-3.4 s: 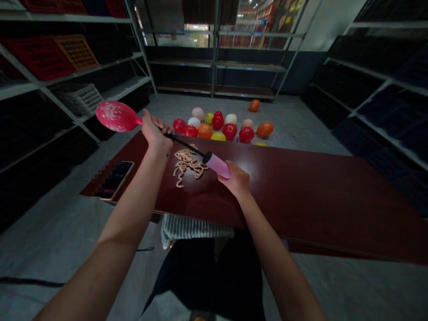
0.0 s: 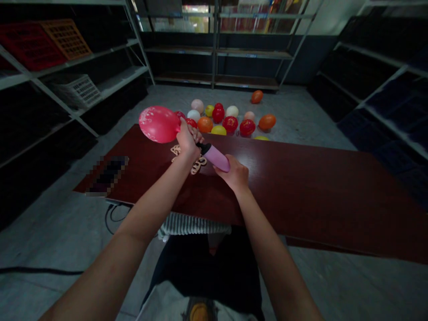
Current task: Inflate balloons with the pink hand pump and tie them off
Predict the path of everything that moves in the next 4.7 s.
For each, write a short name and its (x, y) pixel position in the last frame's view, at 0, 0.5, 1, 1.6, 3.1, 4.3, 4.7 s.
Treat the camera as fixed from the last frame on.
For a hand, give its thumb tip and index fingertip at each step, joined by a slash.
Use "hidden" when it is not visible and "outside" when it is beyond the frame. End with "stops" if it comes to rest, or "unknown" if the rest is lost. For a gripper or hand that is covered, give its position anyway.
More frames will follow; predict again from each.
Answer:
red Happy Birthday balloon: (159, 124) (94, 137) (72, 68) (155, 104) (156, 107) (149, 65) (152, 111)
pink hand pump: (213, 154) (200, 165) (211, 155) (214, 155) (215, 153) (218, 151) (211, 154)
left hand: (182, 118)/(189, 133) (130, 127)/(133, 137) (130, 73)/(144, 99) (182, 113)/(190, 128) (186, 109)/(193, 127) (189, 93)/(195, 116) (181, 118)/(187, 132)
right hand: (216, 166)/(223, 157) (208, 175)/(214, 164) (214, 168)/(222, 158) (215, 166)/(223, 157) (215, 165)/(223, 157) (218, 165)/(227, 156) (214, 166)/(223, 157)

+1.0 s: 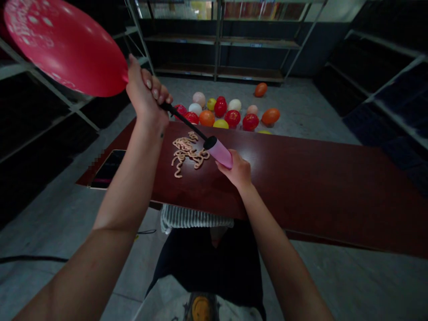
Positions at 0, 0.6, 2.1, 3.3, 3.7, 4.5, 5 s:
red Happy Birthday balloon: (67, 48) (158, 94) (159, 96) (150, 48) (154, 101) (72, 69) (165, 72)
pink hand pump: (215, 148) (218, 149) (219, 146) (222, 145) (215, 148) (215, 149) (225, 144)
left hand: (130, 58)/(146, 86) (186, 104)/(194, 119) (190, 100)/(197, 118) (193, 81)/(199, 106) (184, 110)/(191, 124) (131, 70)/(142, 91) (204, 93)/(209, 113)

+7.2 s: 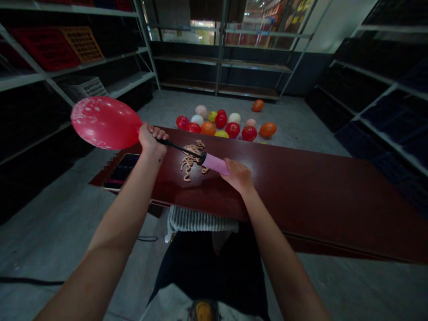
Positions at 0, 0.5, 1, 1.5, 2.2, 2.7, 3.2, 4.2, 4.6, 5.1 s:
red Happy Birthday balloon: (106, 122) (102, 46) (183, 96) (126, 130) (156, 43) (175, 85) (116, 111) (179, 95) (146, 121) (95, 89)
pink hand pump: (210, 161) (225, 154) (230, 151) (212, 161) (232, 147) (226, 151) (209, 162) (228, 151) (214, 158) (212, 159)
left hand: (148, 122)/(149, 132) (161, 75)/(170, 99) (214, 108)/(218, 123) (161, 120)/(163, 132) (205, 74)/(208, 96) (207, 112)/(209, 124) (156, 123)/(156, 132) (209, 108)/(212, 124) (177, 121)/(178, 132) (146, 99)/(148, 114)
right hand: (223, 171)/(224, 162) (228, 168)/(233, 158) (231, 165)/(237, 157) (222, 170)/(225, 163) (230, 163)/(237, 155) (228, 164)/(235, 156) (220, 171)/(223, 163) (227, 165)/(234, 156) (220, 171)/(226, 162) (219, 171)/(223, 162)

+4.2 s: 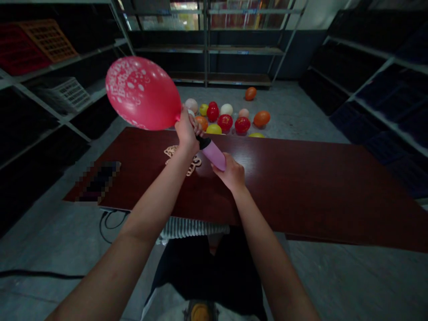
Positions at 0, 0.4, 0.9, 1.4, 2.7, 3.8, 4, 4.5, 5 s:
red Happy Birthday balloon: (143, 94) (112, 127) (28, 98) (164, 47) (22, 40) (27, 87) (20, 108) (104, 96) (124, 109)
pink hand pump: (211, 151) (198, 160) (194, 161) (222, 147) (206, 154) (198, 161) (198, 161) (207, 156) (207, 154)
left hand: (183, 106)/(189, 124) (151, 124)/(152, 136) (105, 103)/(108, 121) (203, 87)/(206, 111) (120, 50)/(138, 88) (127, 106)/(137, 129) (102, 94)/(115, 120) (158, 96)/(170, 119) (173, 113)/(178, 130)
right hand: (213, 165)/(220, 155) (206, 172)/(212, 162) (205, 173)/(208, 162) (217, 160)/(226, 152) (211, 167)/(218, 156) (210, 170)/(217, 158) (209, 171)/(215, 159) (214, 166)/(221, 158) (212, 166)/(220, 156)

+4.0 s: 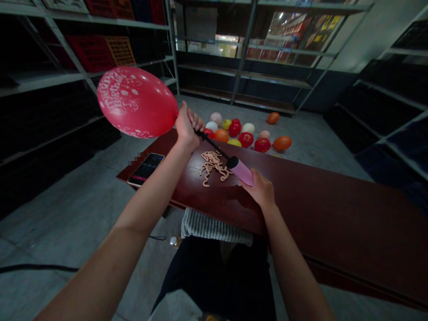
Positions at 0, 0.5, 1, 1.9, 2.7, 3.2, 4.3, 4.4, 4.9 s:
red Happy Birthday balloon: (138, 102) (186, 102) (192, 114) (167, 83) (179, 124) (137, 112) (180, 121) (166, 125) (153, 86)
left hand: (185, 101)/(189, 121) (222, 109)/(226, 128) (225, 124)/(229, 138) (209, 93)/(214, 114) (209, 131)/(210, 142) (169, 107)/(177, 124) (210, 125)/(210, 136) (199, 125)/(199, 135) (189, 101)/(189, 114)

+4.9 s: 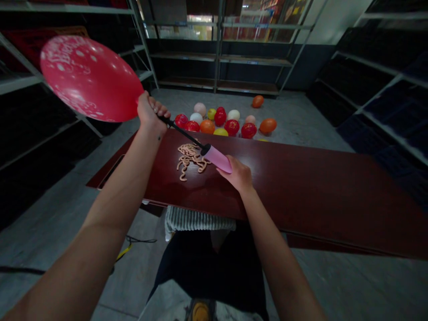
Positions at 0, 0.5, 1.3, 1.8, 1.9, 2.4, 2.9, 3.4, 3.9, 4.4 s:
red Happy Birthday balloon: (92, 78) (194, 55) (88, 98) (153, 43) (190, 51) (141, 107) (79, 97) (175, 33) (154, 94) (95, 88)
pink hand pump: (212, 154) (228, 147) (207, 157) (227, 146) (229, 145) (211, 153) (207, 156) (229, 146) (213, 151) (208, 155)
left hand: (146, 92)/(148, 107) (213, 96)/(215, 114) (142, 102)/(143, 117) (201, 79)/(202, 101) (212, 87)/(215, 108) (174, 112)/(174, 124) (135, 96)/(134, 113) (209, 81)/(211, 103) (188, 112)/(186, 122) (147, 94)/(145, 107)
right hand: (218, 168)/(224, 157) (226, 161)/(234, 153) (215, 170)/(220, 159) (226, 162)/(235, 154) (228, 161)/(237, 153) (218, 166)/(224, 156) (216, 169)/(221, 158) (228, 161)/(236, 153) (219, 165)/(226, 154) (216, 168)/(222, 156)

